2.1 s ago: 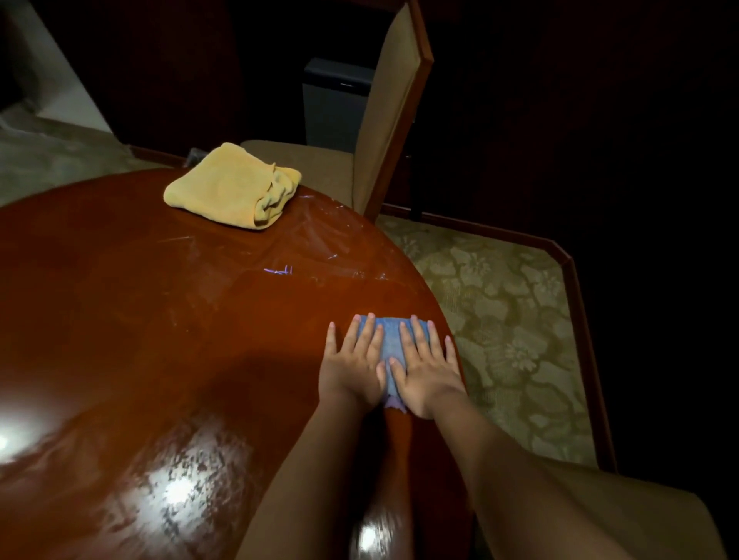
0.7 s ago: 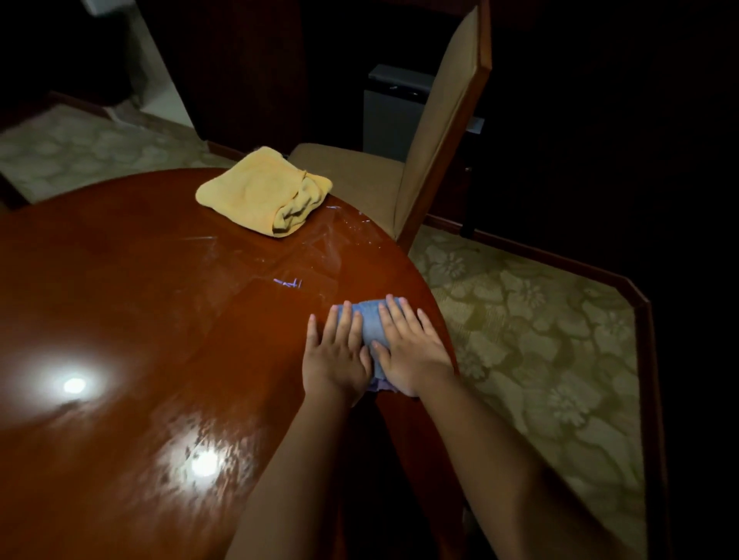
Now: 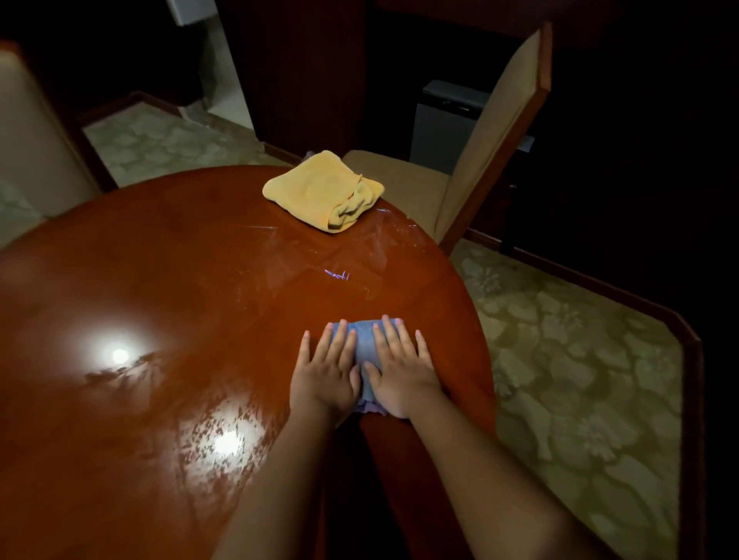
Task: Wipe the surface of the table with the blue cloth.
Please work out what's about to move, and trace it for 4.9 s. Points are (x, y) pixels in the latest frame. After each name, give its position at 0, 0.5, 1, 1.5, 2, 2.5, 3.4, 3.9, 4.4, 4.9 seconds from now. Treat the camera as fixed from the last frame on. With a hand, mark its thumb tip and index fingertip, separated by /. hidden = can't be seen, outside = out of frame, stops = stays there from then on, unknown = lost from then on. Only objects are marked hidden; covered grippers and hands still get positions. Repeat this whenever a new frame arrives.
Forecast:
blue cloth: (366, 361) (354, 284) (357, 320) (291, 406) (255, 331) (258, 250) (283, 371) (298, 302) (297, 284) (245, 433)
left hand: (361, 363)/(352, 329) (349, 279)/(340, 251) (349, 317)/(339, 285) (281, 405)/(273, 364) (244, 328)/(237, 297) (249, 247)/(241, 225) (273, 367)/(262, 329) (290, 298)/(284, 267) (289, 280)/(282, 252) (233, 435)/(223, 390)
right hand: (363, 355)/(378, 317) (354, 278)/(363, 248) (356, 316)/(365, 283) (289, 403)/(304, 358) (254, 327)/(265, 292) (257, 246)/(265, 220) (281, 366)/(295, 329) (298, 295)/(308, 268) (297, 278)/(308, 253) (247, 431)/(260, 381)

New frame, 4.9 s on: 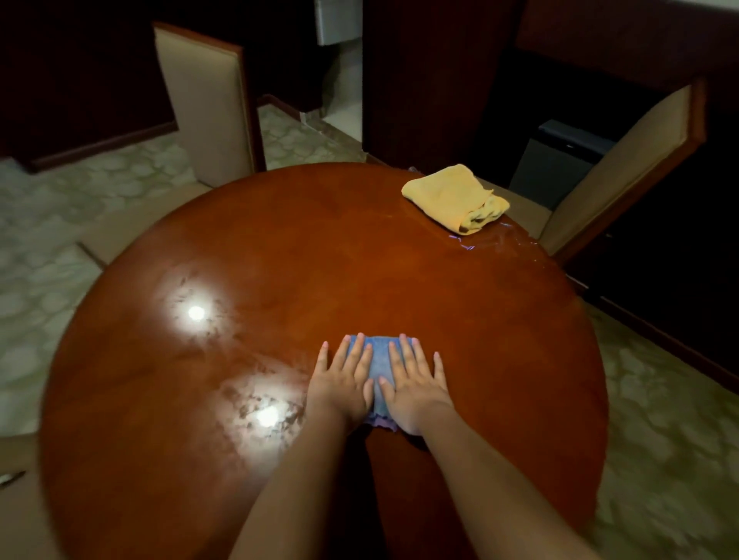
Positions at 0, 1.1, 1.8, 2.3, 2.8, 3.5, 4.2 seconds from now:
blue cloth: (380, 376) (352, 330) (389, 359) (462, 347) (553, 313) (543, 290) (524, 253)
left hand: (373, 375)/(368, 337) (345, 327)/(340, 295) (385, 353)/(376, 320) (458, 340)/(451, 307) (549, 306)/(545, 279) (539, 268)/(526, 252) (517, 247)/(519, 244)
right hand: (383, 374)/(395, 339) (353, 327)/(362, 296) (391, 355)/(402, 323) (465, 341)/(472, 312) (558, 306)/(563, 290) (557, 274)/(563, 254) (536, 238)/(528, 231)

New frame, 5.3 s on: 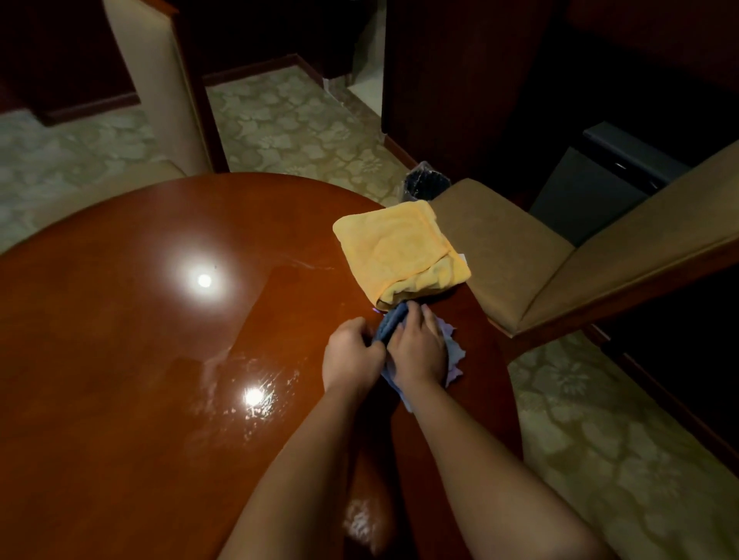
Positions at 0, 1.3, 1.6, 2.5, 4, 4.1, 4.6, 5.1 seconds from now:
blue cloth: (404, 349) (347, 381) (316, 442) (220, 519) (105, 339) (112, 326) (124, 347) (146, 505)
left hand: (372, 343)/(371, 344) (310, 400)/(303, 399) (270, 450)/(263, 445) (195, 519)/(198, 462) (87, 333)/(82, 301) (91, 319)/(87, 288) (104, 343)/(99, 308) (114, 518)/(128, 471)
right hand: (403, 319)/(415, 298) (334, 364)/(325, 332) (317, 421)/(304, 382) (235, 533)/(251, 494) (90, 334)/(115, 294) (111, 317)/(120, 283) (131, 337)/(140, 301) (137, 510)/(185, 446)

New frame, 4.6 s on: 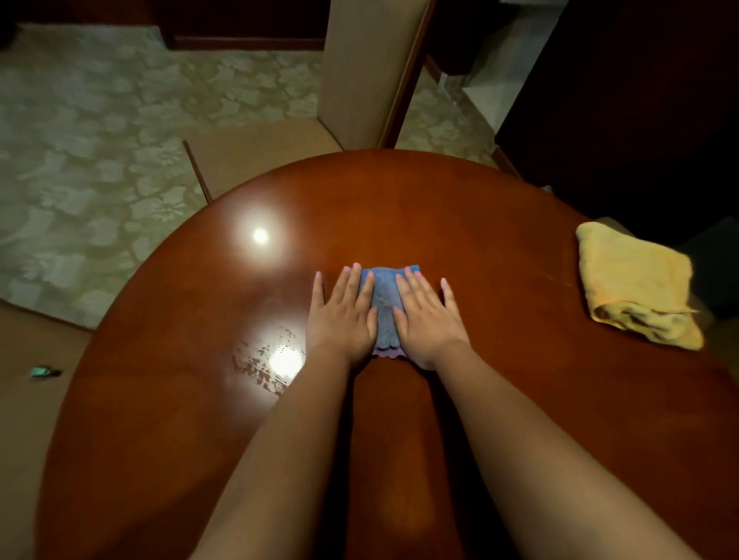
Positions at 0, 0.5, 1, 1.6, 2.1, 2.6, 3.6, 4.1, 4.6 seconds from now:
blue cloth: (386, 311) (429, 480) outside outside (286, 328) (313, 198) (297, 200) (223, 278) (319, 298)
left hand: (376, 302)/(368, 266) (417, 486)/(395, 438) outside outside (272, 320)/(270, 281) (302, 187)/(301, 161) (286, 188)/(286, 162) (207, 275)/(205, 255) (307, 286)/(304, 250)
right hand: (397, 303)/(401, 269) (446, 487)/(452, 430) outside outside (289, 323)/(301, 280) (319, 193)/(326, 168) (302, 194)/(314, 169) (225, 273)/(239, 236) unknown

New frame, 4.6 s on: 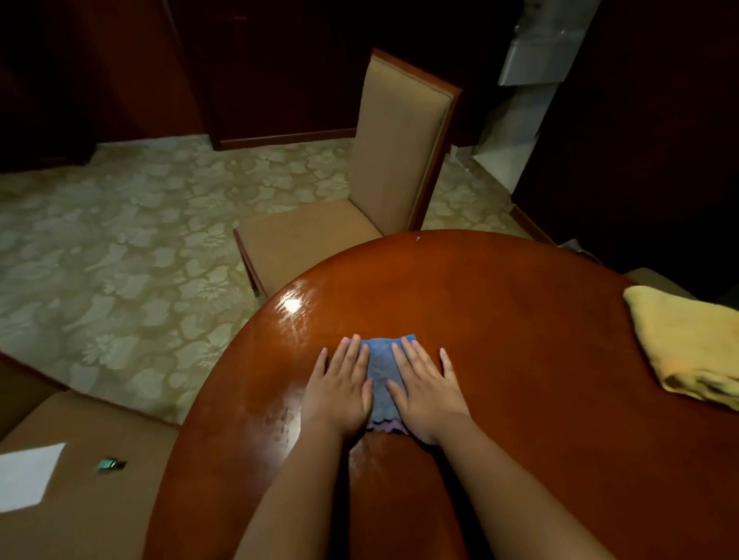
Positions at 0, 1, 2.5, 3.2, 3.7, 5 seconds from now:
blue cloth: (383, 382) (435, 252) outside (255, 428) (251, 376) outside
left hand: (372, 372)/(365, 336) (426, 222)/(424, 220) outside/(326, 540) (239, 416)/(229, 376) (236, 369)/(226, 338) outside

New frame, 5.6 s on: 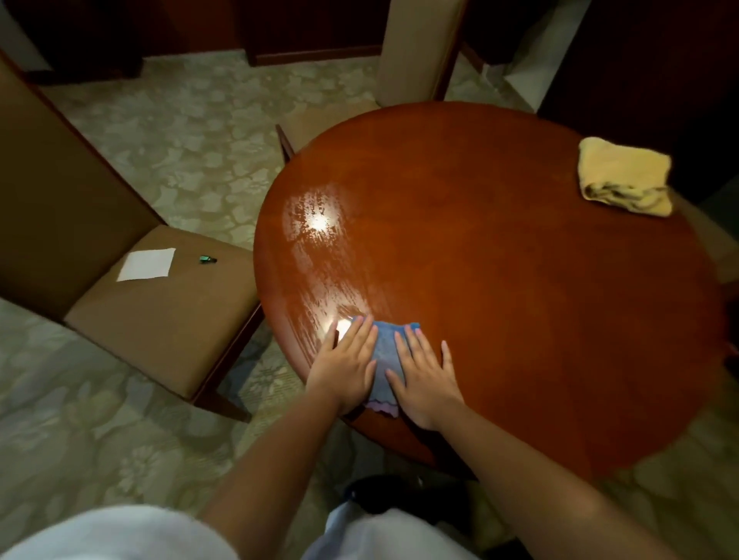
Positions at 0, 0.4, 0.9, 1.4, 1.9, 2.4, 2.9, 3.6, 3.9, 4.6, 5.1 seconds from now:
blue cloth: (386, 365) (408, 408) (422, 410) (528, 446) (610, 412) (691, 331) (684, 272) (625, 270) (526, 281) (430, 286) (418, 213)
left hand: (377, 356)/(375, 320) (397, 397)/(400, 356) (417, 393)/(424, 352) (522, 428)/(538, 391) (604, 396)/(617, 364) (690, 317)/(696, 290) (682, 260)/(680, 235) (620, 263)/(616, 236) (516, 275)/(509, 249) (420, 284)/(406, 258) (408, 210)/(393, 192)
right hand: (385, 363)/(398, 326) (405, 431)/(428, 379) (418, 432)/(440, 379) (542, 466)/(565, 428) (621, 415)/(650, 398) (702, 330)/(725, 313) (695, 270)/(709, 250) (634, 266)/(650, 244) (535, 273)/(544, 250) (438, 277)/(430, 252) (420, 203)/(414, 184)

